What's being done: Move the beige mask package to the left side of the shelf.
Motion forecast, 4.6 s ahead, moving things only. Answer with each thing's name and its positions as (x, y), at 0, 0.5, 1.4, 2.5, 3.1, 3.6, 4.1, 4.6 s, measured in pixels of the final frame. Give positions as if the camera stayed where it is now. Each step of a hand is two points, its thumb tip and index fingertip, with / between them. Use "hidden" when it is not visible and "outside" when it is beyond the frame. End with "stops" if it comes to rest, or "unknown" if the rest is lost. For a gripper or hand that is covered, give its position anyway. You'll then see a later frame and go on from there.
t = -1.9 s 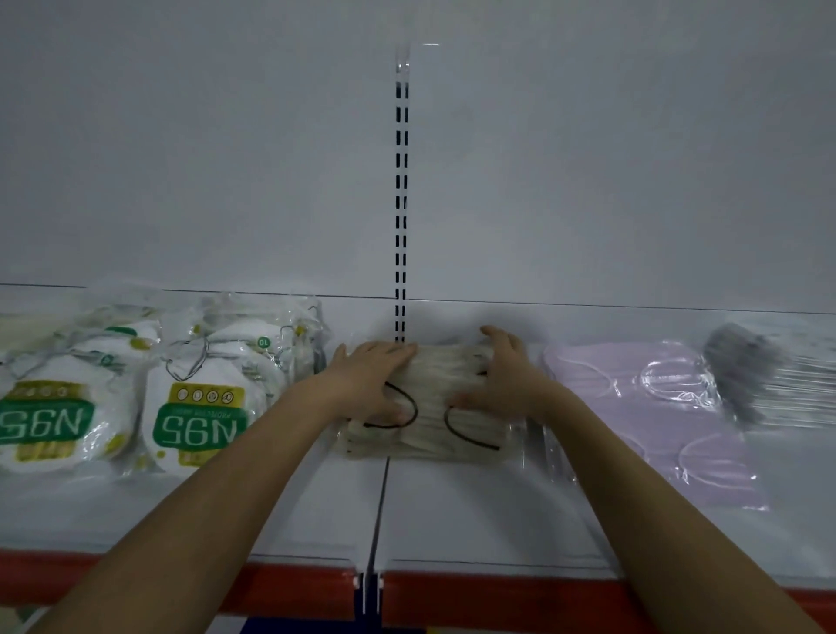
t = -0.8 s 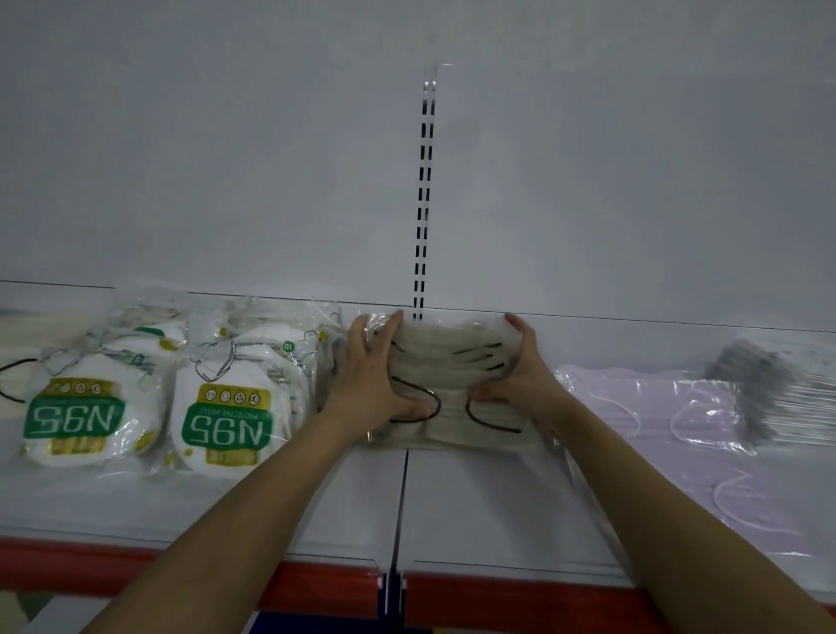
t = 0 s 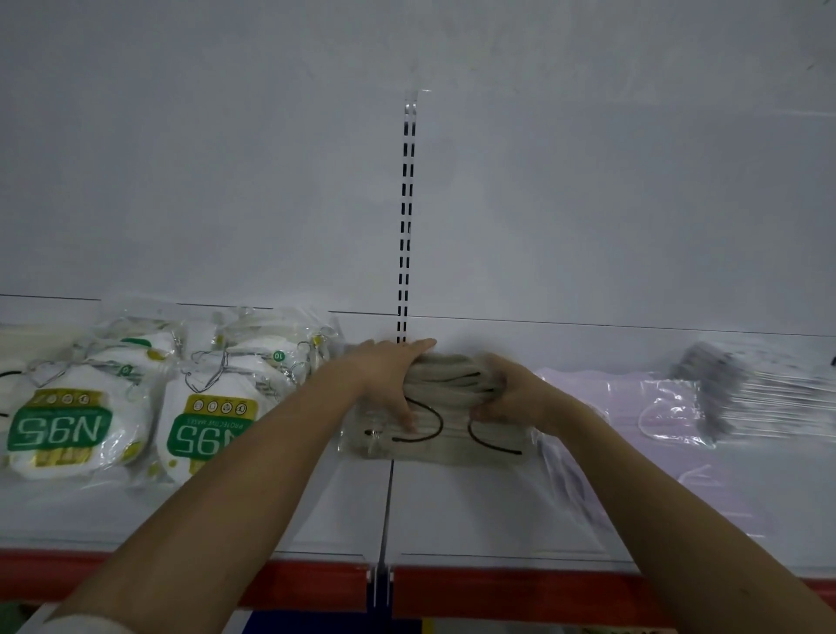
beige mask package: (441, 410) (443, 407) (425, 402) (428, 388) (431, 398) (430, 400) (429, 404) (428, 392)
left hand: (417, 429)/(434, 338) (417, 422)/(416, 371) (387, 411)/(408, 352) (411, 413)/(422, 339) (428, 430)/(422, 343) (435, 424)/(420, 346) (425, 366)/(412, 372) (416, 434)/(406, 436)
right hand: (479, 418)/(467, 372) (475, 411)/(464, 340) (429, 412)/(428, 347) (443, 406)/(430, 335) (448, 399)/(454, 339) (447, 382)/(452, 342) (484, 337)/(503, 364) (457, 445)/(459, 449)

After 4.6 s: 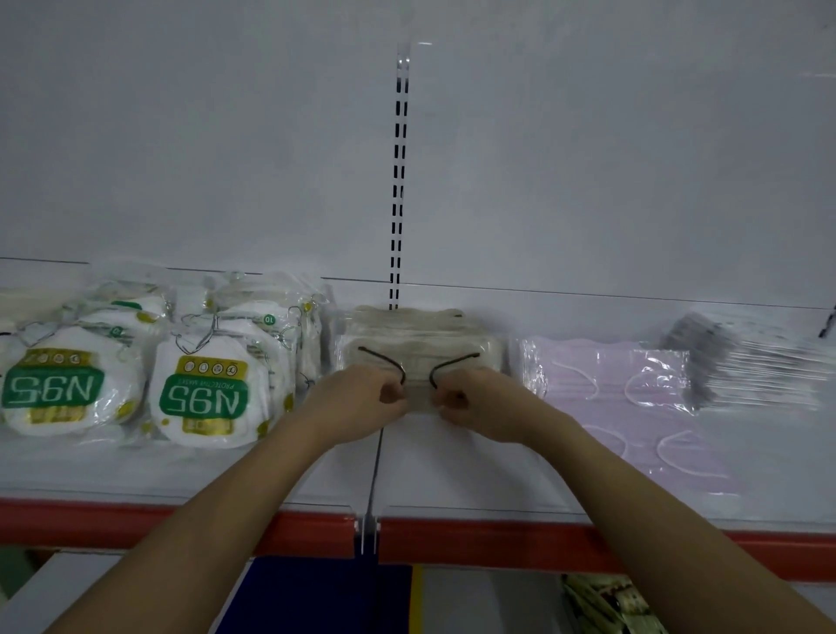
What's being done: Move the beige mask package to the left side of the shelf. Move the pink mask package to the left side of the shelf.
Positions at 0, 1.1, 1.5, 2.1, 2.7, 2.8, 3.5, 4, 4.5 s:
beige mask package: (418, 357) (407, 365) (390, 365) stops
pink mask package: (622, 412) (622, 412) (622, 412) (675, 432) (673, 397) (676, 400) (635, 398) (628, 399) (636, 395)
left hand: (406, 397)/(396, 399) (386, 374)/(333, 313) (472, 353)/(476, 334) (596, 445)/(578, 426) (617, 407)/(610, 325) (618, 425)/(609, 340) (602, 417)/(581, 356) (599, 422)/(579, 360) (601, 419)/(580, 352)
right hand: (446, 408)/(447, 411) (450, 341)/(477, 327) (521, 314)/(515, 330) (658, 452)/(666, 431) (637, 393)/(621, 348) (640, 398)/(615, 348) (575, 361)/(574, 370) (576, 370)/(576, 367) (581, 368)/(573, 342)

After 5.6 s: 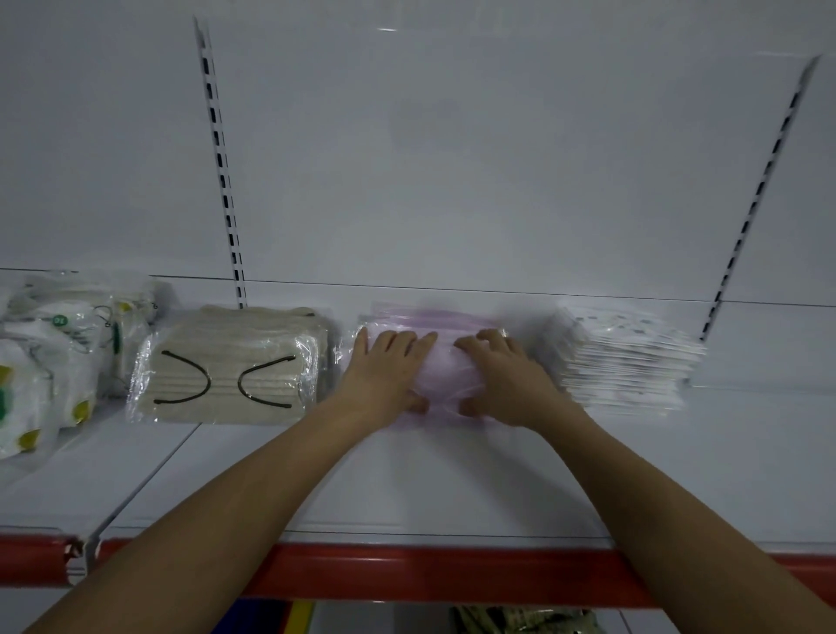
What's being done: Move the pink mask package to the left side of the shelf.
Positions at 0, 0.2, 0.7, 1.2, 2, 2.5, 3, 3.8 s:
pink mask package: (438, 369) (441, 367) (440, 366) (433, 369) (428, 370) (428, 368) (424, 372) (420, 365)
left hand: (429, 399)/(430, 323) (432, 397)/(440, 316) (431, 400)/(436, 316) (435, 401)/(430, 315) (434, 394)/(418, 318) (430, 391)/(413, 318) (414, 404)/(398, 336) (400, 382)/(404, 327)
right hand: (458, 409)/(458, 341) (460, 389)/(470, 331) (501, 316)/(496, 338) (504, 312)/(496, 328) (446, 351)/(449, 321) (452, 347)/(453, 326) (450, 373)/(487, 312) (494, 321)/(461, 335)

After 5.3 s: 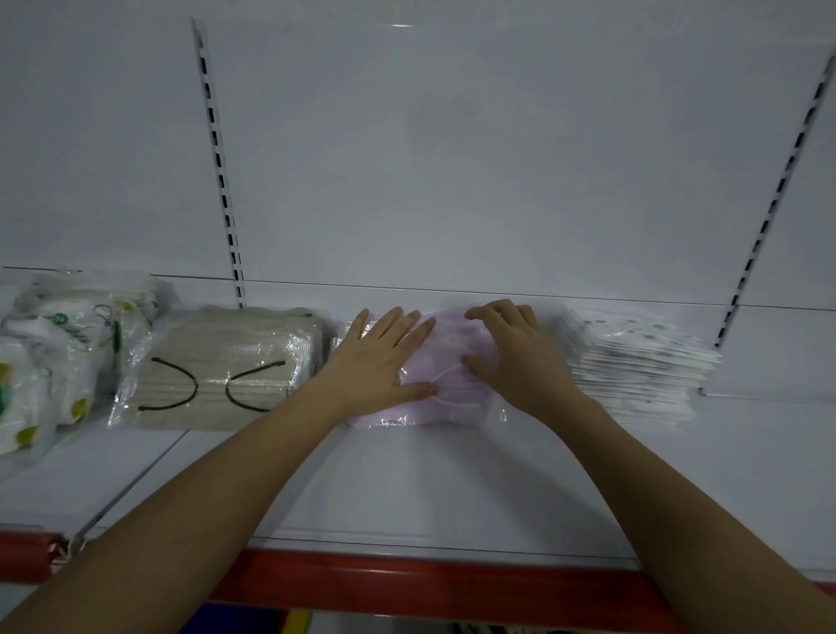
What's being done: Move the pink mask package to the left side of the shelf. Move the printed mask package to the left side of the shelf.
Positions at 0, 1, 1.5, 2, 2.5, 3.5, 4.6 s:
pink mask package: (431, 370) (398, 371) stops
white printed mask package: (637, 365) (637, 365) (653, 372) (641, 365) (658, 367) (665, 414) (666, 407)
left hand: (435, 385)/(429, 318) (574, 313)/(551, 297) (604, 421)/(603, 335) (615, 349)/(563, 357) (653, 386)/(579, 355) (636, 465)/(629, 353) (667, 425)/(628, 332)
right hand: (465, 358)/(468, 314) (634, 282)/(643, 303) (654, 339)/(643, 315) (660, 342)/(649, 375) (669, 373)/(653, 352) (680, 435)/(670, 329) (719, 346)/(686, 362)

